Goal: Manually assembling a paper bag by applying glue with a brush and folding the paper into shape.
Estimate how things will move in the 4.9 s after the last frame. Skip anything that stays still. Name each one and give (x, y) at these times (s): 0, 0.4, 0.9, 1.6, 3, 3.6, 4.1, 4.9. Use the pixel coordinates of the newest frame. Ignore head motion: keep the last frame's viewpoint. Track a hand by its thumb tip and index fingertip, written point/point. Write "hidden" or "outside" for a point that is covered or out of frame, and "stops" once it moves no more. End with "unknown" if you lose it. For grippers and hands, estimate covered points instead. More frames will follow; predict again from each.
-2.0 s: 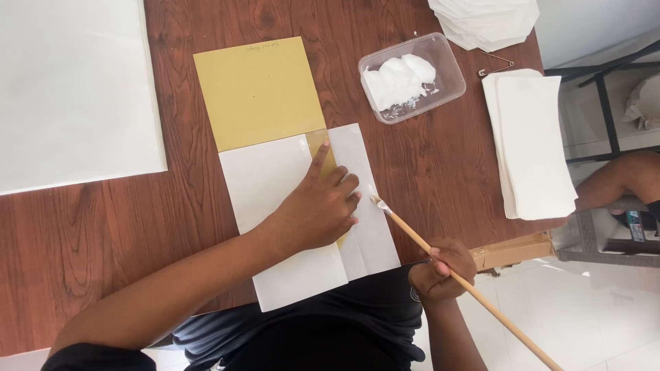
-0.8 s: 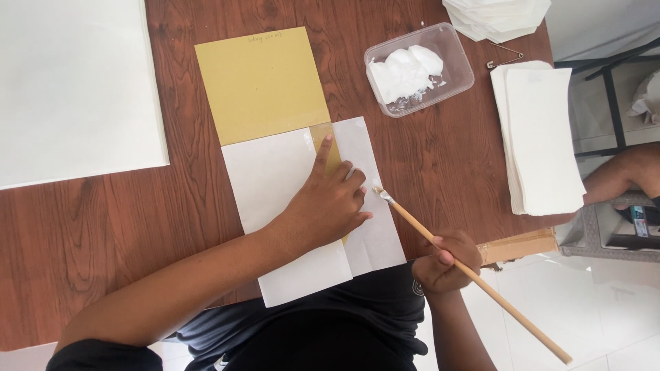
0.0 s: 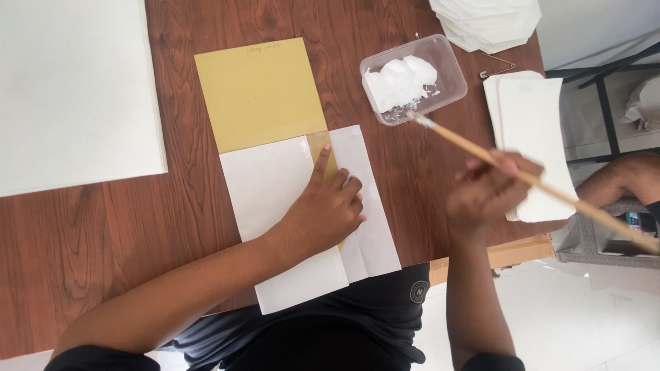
wooden glue brush: (531, 179) (502, 129) (474, 168) (470, 173) (521, 257) (472, 338) (476, 345) (552, 173)
left hand: (359, 216)/(354, 202) (359, 218)/(356, 202) (360, 217)/(357, 201) (360, 217)/(357, 202) (388, 242)/(357, 202) (382, 243)/(360, 201) (382, 241)/(361, 200) (380, 235)/(362, 202)
right hand: (514, 164)/(492, 154) (473, 117)/(454, 117) (459, 157)/(441, 151) (455, 162)/(437, 155) (546, 260)/(510, 262) (467, 337)/(455, 324) (467, 345)/(455, 334) (546, 157)/(521, 155)

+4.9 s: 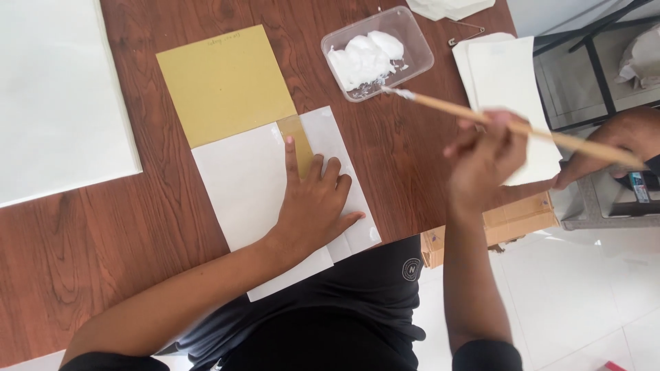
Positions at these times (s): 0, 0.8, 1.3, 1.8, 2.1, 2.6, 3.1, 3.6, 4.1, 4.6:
wooden glue brush: (507, 125) (454, 24) (422, 6) (404, 24) stops
left hand: (362, 214)/(341, 183) (346, 175)/(322, 159) (337, 165)/(315, 148) (324, 147)/(306, 135) (298, 115)/(297, 106) (311, 104)/(306, 120) (283, 112)/(310, 91) (249, 172)/(247, 154) (253, 170)/(251, 151) (254, 168)/(253, 148)
right hand: (510, 115)/(488, 116) (451, 8)/(450, 40) (412, 0)/(432, 37) (465, 48)/(457, 77) (433, 205)/(414, 212) (402, 195)/(385, 192) (378, 178)/(360, 178) (349, 193)/(334, 181) (334, 171)/(322, 158) (318, 179)/(310, 154)

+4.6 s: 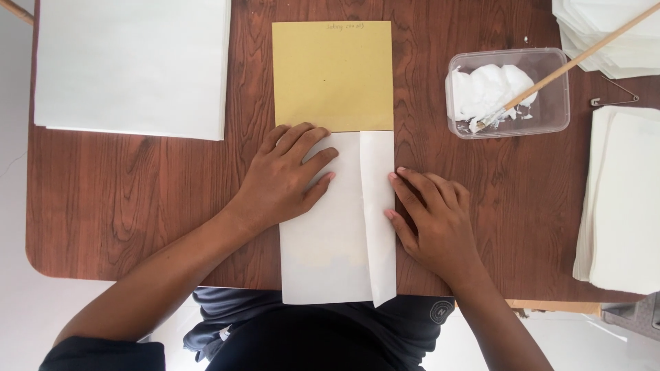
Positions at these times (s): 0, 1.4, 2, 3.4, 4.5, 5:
left hand: (327, 174)/(333, 154) (335, 177)/(345, 168) (343, 180)/(350, 160) (344, 157)/(358, 148) (352, 169)/(352, 152) (373, 201)/(347, 152)
right hand: (388, 208)/(390, 179) (379, 209)/(382, 178) (374, 211)/(373, 176) (373, 219)/(367, 181) (347, 251)/(350, 200) (330, 336)/(353, 252)

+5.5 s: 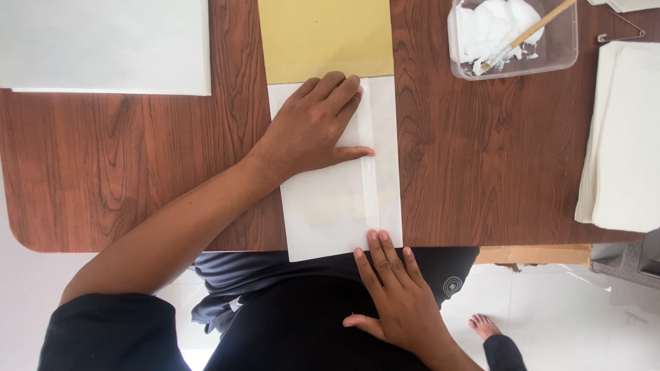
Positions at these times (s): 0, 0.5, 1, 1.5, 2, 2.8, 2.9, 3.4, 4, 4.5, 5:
left hand: (378, 154)/(351, 96) (381, 153)/(354, 96) (378, 152)/(355, 90) (362, 147)/(355, 100) (355, 159)/(352, 103) (339, 247)/(338, 230) (336, 246)/(338, 227) (334, 245)/(339, 216) (327, 245)/(329, 204) (318, 222)/(328, 196) (315, 192)/(324, 170)
right hand: (339, 323)/(357, 250) (356, 277)/(376, 219) (367, 308)/(370, 261) (375, 139)/(367, 101) (371, 135)/(369, 96) (365, 266)/(371, 221) (370, 250)/(367, 221) (380, 221)/(362, 210) (382, 212)/(360, 197) (381, 195)/(362, 168) (371, 177)/(368, 138)

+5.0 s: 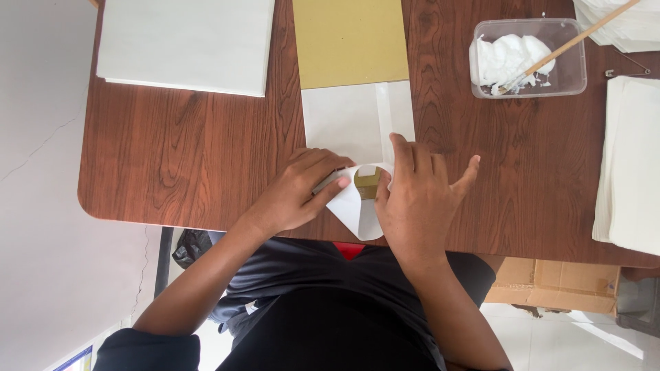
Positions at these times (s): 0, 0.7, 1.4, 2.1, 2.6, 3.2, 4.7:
white paper sheet (bag being folded): (360, 160) (360, 157) (363, 156) (364, 154) (365, 149) stops
left hand: (347, 180)/(356, 163) (348, 163)/(356, 149) (347, 157)/(359, 138) (371, 131)/(370, 132) (366, 120)/(361, 121) (360, 129)/(372, 130) (374, 148)/(378, 131)
right hand: (395, 176)/(396, 138) (433, 151)/(430, 124) (388, 165)/(386, 153) (394, 157)/(391, 136) (390, 155)/(395, 128) (387, 152)/(389, 151) (393, 138)/(397, 141)

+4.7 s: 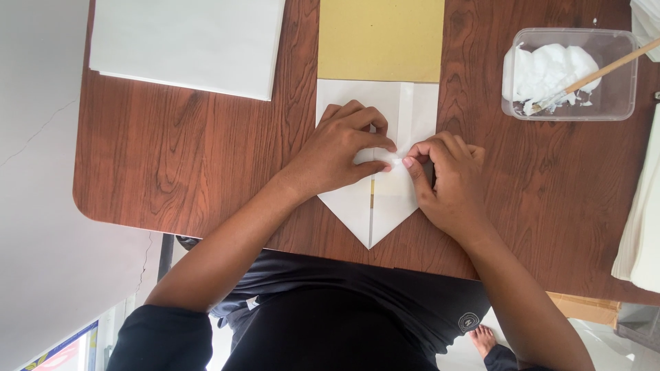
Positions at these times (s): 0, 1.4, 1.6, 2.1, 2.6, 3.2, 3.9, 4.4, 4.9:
wooden glue brush: (621, 62) (621, 62) (621, 62) (621, 62) (621, 62) (640, 55) outside outside (586, 222)
left hand: (385, 167)/(391, 150) (362, 171)/(371, 145) (345, 205)/(354, 168) (348, 210)/(363, 161) (348, 213)/(371, 146) (345, 219)/(378, 132) (357, 186)/(386, 133) (362, 172)/(387, 138) (355, 176)/(378, 143)
right hand: (407, 157)/(411, 161) (393, 211)/(384, 186) (395, 210)/(385, 185) (392, 213)/(384, 190) (405, 210)/(407, 179) outside/(641, 82) outside outside (611, 236)/(651, 266)

